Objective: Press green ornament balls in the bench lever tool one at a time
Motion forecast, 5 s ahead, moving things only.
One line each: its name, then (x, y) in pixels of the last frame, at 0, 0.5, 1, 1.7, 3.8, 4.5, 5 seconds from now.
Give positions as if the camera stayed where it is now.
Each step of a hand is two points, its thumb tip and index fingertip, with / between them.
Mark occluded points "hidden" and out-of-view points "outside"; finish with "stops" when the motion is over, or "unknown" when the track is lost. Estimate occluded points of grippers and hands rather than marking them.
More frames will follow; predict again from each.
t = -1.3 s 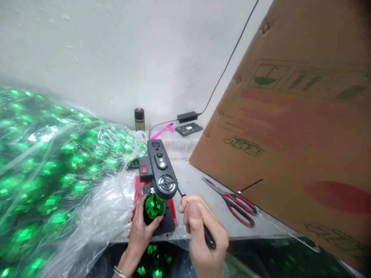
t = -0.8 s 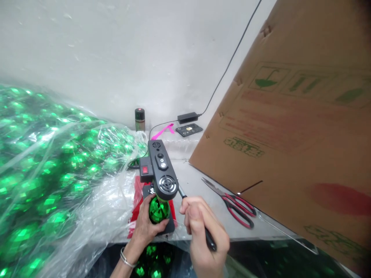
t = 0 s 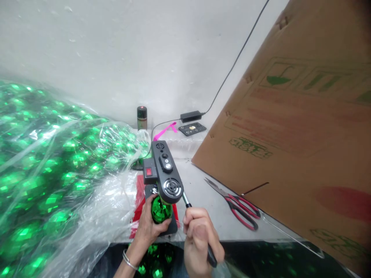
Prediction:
right hand: (195, 222)/(183, 237) (195, 222)/(183, 237) (196, 223)/(183, 238) (196, 223)/(184, 241) (197, 206)/(188, 230) (197, 213)/(187, 228) (195, 219)/(184, 238)

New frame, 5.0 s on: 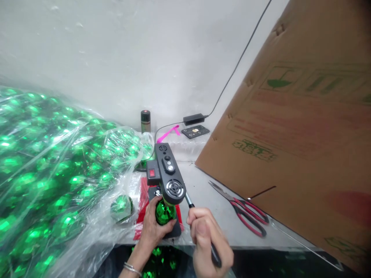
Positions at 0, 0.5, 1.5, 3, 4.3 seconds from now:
green faceted ornament ball: (165, 212) (167, 214) (167, 213) (166, 247) hidden
left hand: (170, 218)/(161, 198) (170, 220)/(161, 199) (170, 219)/(162, 199) (159, 246)/(147, 216) unknown
right hand: (199, 220)/(188, 239) (201, 222)/(190, 242) (201, 225)/(190, 241) (201, 214)/(193, 239) (200, 206)/(191, 230)

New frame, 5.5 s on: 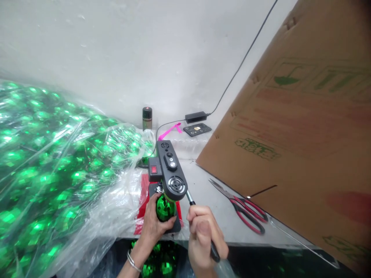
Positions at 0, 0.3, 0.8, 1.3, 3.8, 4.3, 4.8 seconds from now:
green faceted ornament ball: hidden hidden hidden hidden (137, 201) (146, 209) (156, 207)
left hand: (169, 215)/(159, 195) (169, 215)/(159, 195) (170, 216)/(159, 195) (170, 216)/(160, 195) (132, 196)/(136, 194) (138, 204)/(147, 203) (157, 209)/(148, 196)

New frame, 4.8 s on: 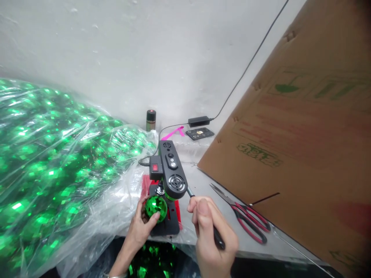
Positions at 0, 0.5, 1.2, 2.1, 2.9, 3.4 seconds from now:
green faceted ornament ball: (156, 208) (165, 210) (164, 207) (165, 210) stops
black-handled metal press lever: (191, 195) (192, 197) (192, 196) (191, 203) stops
left hand: (157, 209)/(148, 196) (166, 220)/(159, 197) (167, 214)/(160, 193) (168, 217)/(162, 196) stops
right hand: (198, 203)/(189, 225) (199, 205)/(189, 223) (199, 202)/(190, 222) (200, 218)/(188, 235) (197, 218)/(187, 237) (197, 216)/(188, 237)

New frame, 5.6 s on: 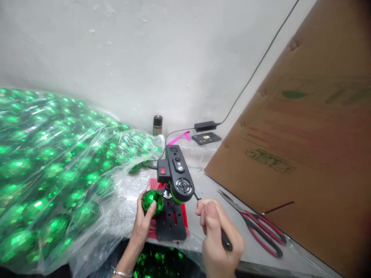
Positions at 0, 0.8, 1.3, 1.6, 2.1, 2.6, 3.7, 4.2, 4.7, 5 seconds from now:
green faceted ornament ball: hidden (172, 214) (173, 216) (173, 216) (173, 215) (174, 215) (170, 232) hidden hidden hidden
green faceted ornament ball: hidden hidden hidden hidden hidden hidden hidden (134, 164) (141, 192) (145, 204)
black-handled metal press lever: (198, 199) (199, 203) (198, 207) (199, 208) (199, 209) (198, 209) (199, 200) stops
right hand: (208, 204)/(199, 228) (206, 215)/(197, 234) (207, 222)/(196, 240) (207, 223)/(195, 240) (206, 223)/(194, 241) (207, 220)/(194, 242) (211, 204)/(199, 226) unknown

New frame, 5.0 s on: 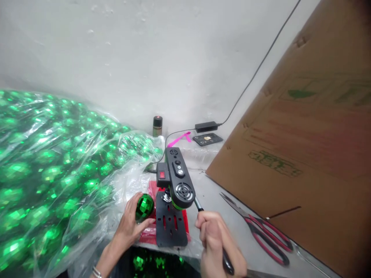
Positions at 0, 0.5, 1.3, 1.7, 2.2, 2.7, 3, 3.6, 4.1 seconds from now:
green faceted ornament ball: (144, 207) (151, 205) (171, 217) (160, 211) (167, 214) (172, 219) stops
left hand: (149, 214)/(142, 195) (154, 208)/(145, 192) (173, 224)/(162, 203) (164, 216)/(154, 200) (171, 225)/(160, 202) (176, 229)/(165, 205) stops
right hand: (209, 219)/(198, 241) (210, 210)/(202, 237) (210, 213)/(200, 236) (209, 212)/(199, 235) (209, 215)/(196, 236) (209, 222)/(198, 242) (208, 228)/(195, 248) stops

